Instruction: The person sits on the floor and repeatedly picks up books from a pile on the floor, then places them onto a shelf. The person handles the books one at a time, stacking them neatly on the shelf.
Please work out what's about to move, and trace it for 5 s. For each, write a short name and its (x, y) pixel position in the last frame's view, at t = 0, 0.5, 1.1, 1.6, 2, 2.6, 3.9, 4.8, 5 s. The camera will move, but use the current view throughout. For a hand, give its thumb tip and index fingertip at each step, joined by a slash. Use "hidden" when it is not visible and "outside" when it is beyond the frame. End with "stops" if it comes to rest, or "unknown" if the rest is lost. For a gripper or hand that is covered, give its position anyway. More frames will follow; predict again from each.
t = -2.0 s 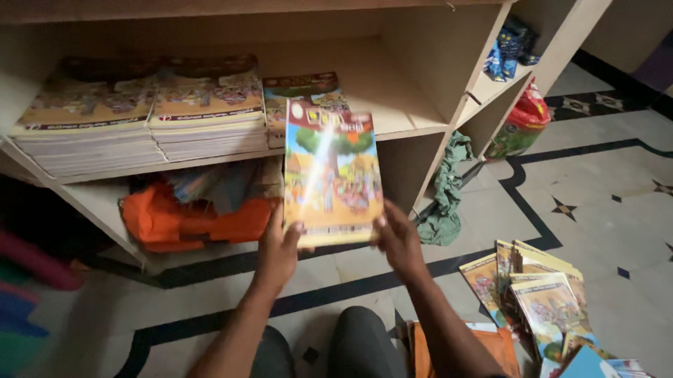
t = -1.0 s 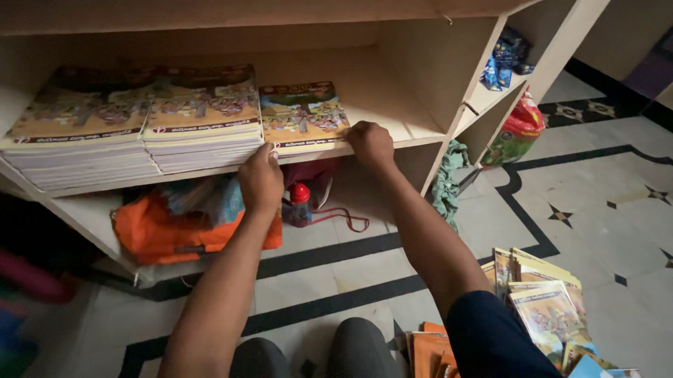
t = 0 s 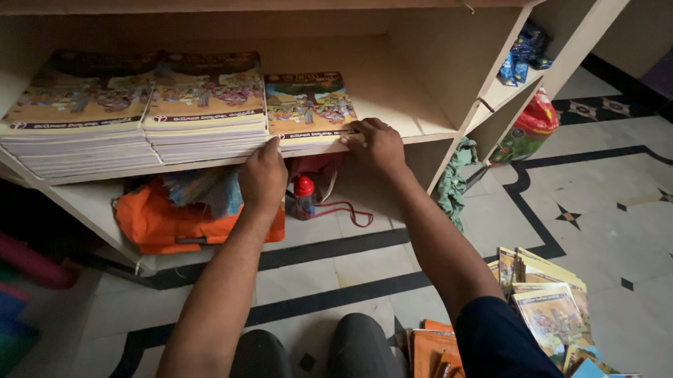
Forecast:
picture book with tree cover: (555, 325) (555, 325) (555, 325) (584, 297) (585, 297) (460, 281) (256, 307) (265, 111) (272, 99)
left hand: (276, 150)/(276, 138) (277, 167)/(277, 150) (306, 316)/(295, 323) (311, 317)/(301, 323) (309, 313)/(298, 316) (318, 313)/(310, 309) (268, 316)/(266, 292) (267, 167)/(257, 137) (264, 150)/(256, 118)
right hand: (343, 140)/(348, 126) (347, 159)/(353, 140) (485, 293)/(499, 276) (517, 330)/(546, 320) (522, 335)/(555, 324) (399, 335)/(408, 318) (343, 320)/(343, 299) (359, 144)/(365, 124) (348, 123)/(356, 112)

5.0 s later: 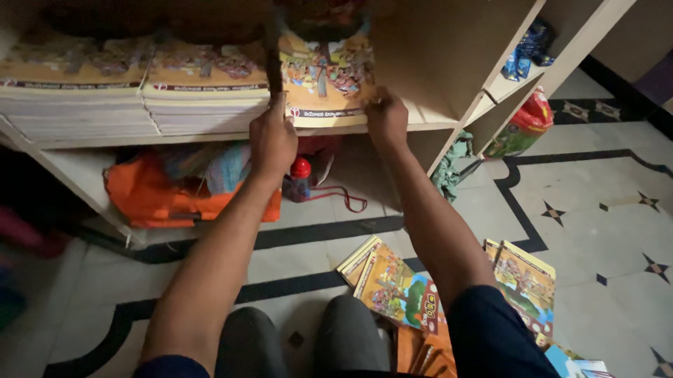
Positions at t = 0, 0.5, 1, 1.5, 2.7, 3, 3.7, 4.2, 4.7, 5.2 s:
picture book with tree cover: (326, 63) (315, 76) (314, 74) (318, 80) (318, 83) (317, 85) (315, 90) stops
picture book with tree cover: (400, 289) (400, 289) (400, 289) (400, 289) (400, 289) (400, 289) (410, 279) (365, 262) (327, 190) (339, 93)
left hand: (288, 120)/(283, 89) (285, 110)/(283, 106) (284, 120)/(280, 119) (283, 121)/(280, 121) (282, 133)/(280, 118) (278, 262)/(272, 238) (313, 318)/(306, 299) (318, 276)/(320, 265) (289, 222)/(291, 207) (296, 150)/(298, 119)
right hand: (365, 102)/(373, 92) (360, 98)/(362, 93) (353, 97)/(362, 97) (348, 117)/(360, 98) (355, 122)/(363, 94) (386, 219)/(392, 205) (434, 288)/(431, 289) (407, 240)/(405, 231) (374, 249)/(372, 229) (384, 129)/(381, 120)

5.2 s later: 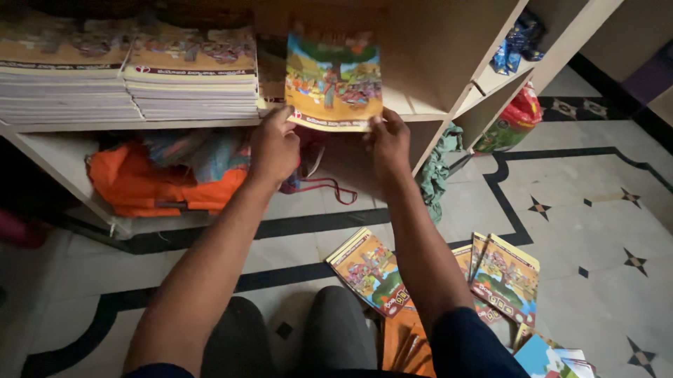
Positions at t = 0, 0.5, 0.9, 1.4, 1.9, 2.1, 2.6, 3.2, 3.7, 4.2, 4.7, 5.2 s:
picture book with tree cover: (333, 76) (308, 69) (306, 63) (307, 65) stops
picture book with tree cover: (372, 273) (372, 273) (372, 273) (372, 273) (372, 273) (372, 273) (372, 273) (380, 266) (375, 268) (320, 236) (286, 169) (341, 108)
left hand: (290, 133)/(292, 102) (275, 112)/(278, 102) (274, 110)/(274, 102) (274, 112)/(273, 108) (272, 112)/(271, 109) (273, 113)/(270, 111) (288, 190)/(288, 175) (287, 299)/(285, 288) (291, 298)/(289, 285) (287, 253)/(278, 221) (254, 214)/(255, 212) (299, 172)/(281, 140)
right hand: (375, 116)/(372, 108) (355, 91)/(360, 96) (345, 91)/(353, 95) (347, 99)/(355, 84) (347, 107)/(349, 93) (345, 106)/(347, 96) (400, 193)/(406, 187) (405, 278)/(421, 266) (403, 279)/(410, 274) (365, 224)/(364, 221) (342, 226)/(349, 203) (375, 175)/(372, 162)

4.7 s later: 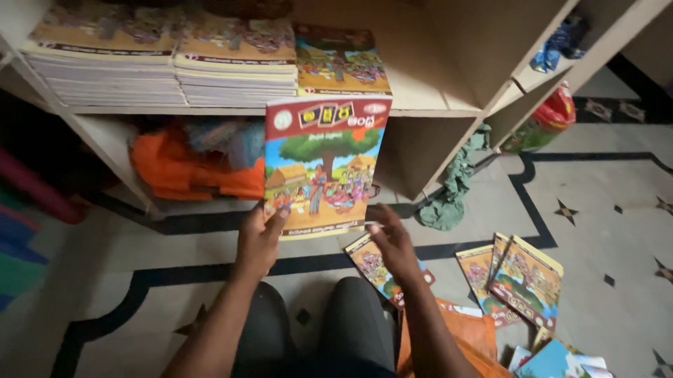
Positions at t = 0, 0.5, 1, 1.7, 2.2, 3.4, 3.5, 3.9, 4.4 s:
picture book with tree cover: (322, 168) (385, 109) (362, 65) (348, 60) (346, 60) stops
picture book with tree cover: (376, 268) (376, 268) (376, 268) (376, 268) (376, 268) (390, 263) (389, 262) (354, 231) (326, 175)
left hand: (286, 211)/(286, 208) (334, 171)/(318, 138) (318, 102)/(317, 84) (305, 101)/(301, 99) (305, 103)/(303, 100) (318, 276)/(317, 267) (325, 273)/(324, 262) (318, 234)/(325, 224) (299, 202)/(299, 189)
right hand: (373, 227)/(379, 205) (411, 179)/(409, 165) (401, 92)/(396, 89) (387, 94)/(389, 91) (385, 93)/(391, 89) (416, 264)/(426, 261) (419, 258)/(423, 258) (387, 224)/(388, 213) (365, 238)/(372, 213)

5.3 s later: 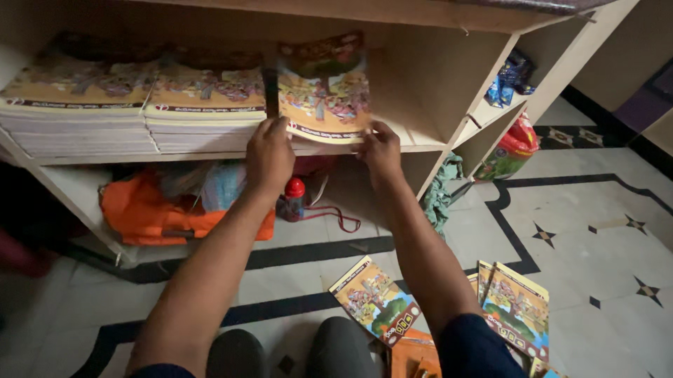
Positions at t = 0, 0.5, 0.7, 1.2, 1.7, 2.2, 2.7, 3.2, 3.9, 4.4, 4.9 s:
picture book with tree cover: (324, 89) (311, 98) (310, 100) (305, 95) (306, 95) (306, 96) (306, 96) (306, 96) (306, 96) (306, 96) hidden
picture book with tree cover: (376, 301) (376, 301) (376, 301) (376, 301) (376, 301) (376, 301) (374, 283) (341, 268) (293, 209) (326, 108) (302, 103)
left hand: (288, 134)/(287, 117) (280, 125)/(278, 120) (279, 128)/(276, 123) (276, 131)/(273, 126) (273, 127)/(272, 123) (292, 288)/(291, 277) (303, 319)/(301, 310) (309, 284)/(313, 267) (266, 232)/(263, 215) (283, 178)/(278, 150) (272, 133)/(269, 133)
right hand: (366, 129)/(365, 123) (359, 116)/(360, 112) (355, 115)/(355, 114) (349, 119)/(349, 119) (350, 119)/(353, 114) (384, 257)/(390, 247) (404, 300)/(408, 291) (367, 286)/(361, 278) (345, 260)/(346, 238) (371, 162)/(370, 149) (350, 112)/(347, 110)

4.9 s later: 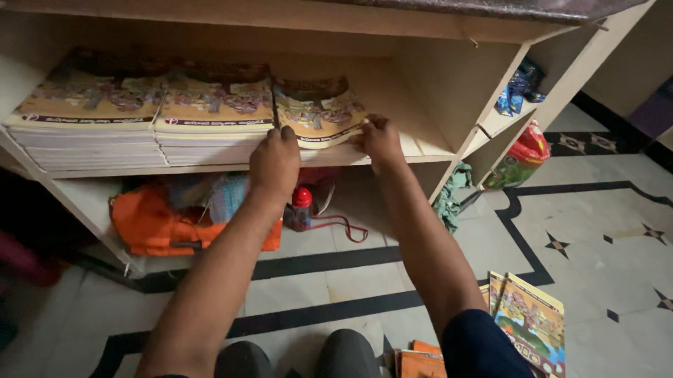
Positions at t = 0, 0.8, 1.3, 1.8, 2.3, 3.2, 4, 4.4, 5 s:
left hand: (287, 141)/(284, 140) (283, 148)/(279, 147) (280, 149)/(280, 147) (282, 156)/(285, 141) (286, 180)/(280, 151) (292, 364)/(277, 346) outside/(230, 370) outside outside
right hand: (364, 120)/(361, 118) (364, 126)/(368, 119) (353, 143)/(368, 125) (358, 143)/(365, 128) (366, 153)/(375, 134) (500, 336)/(508, 340) (497, 336)/(496, 335) (468, 338)/(465, 336) (445, 342)/(440, 337)

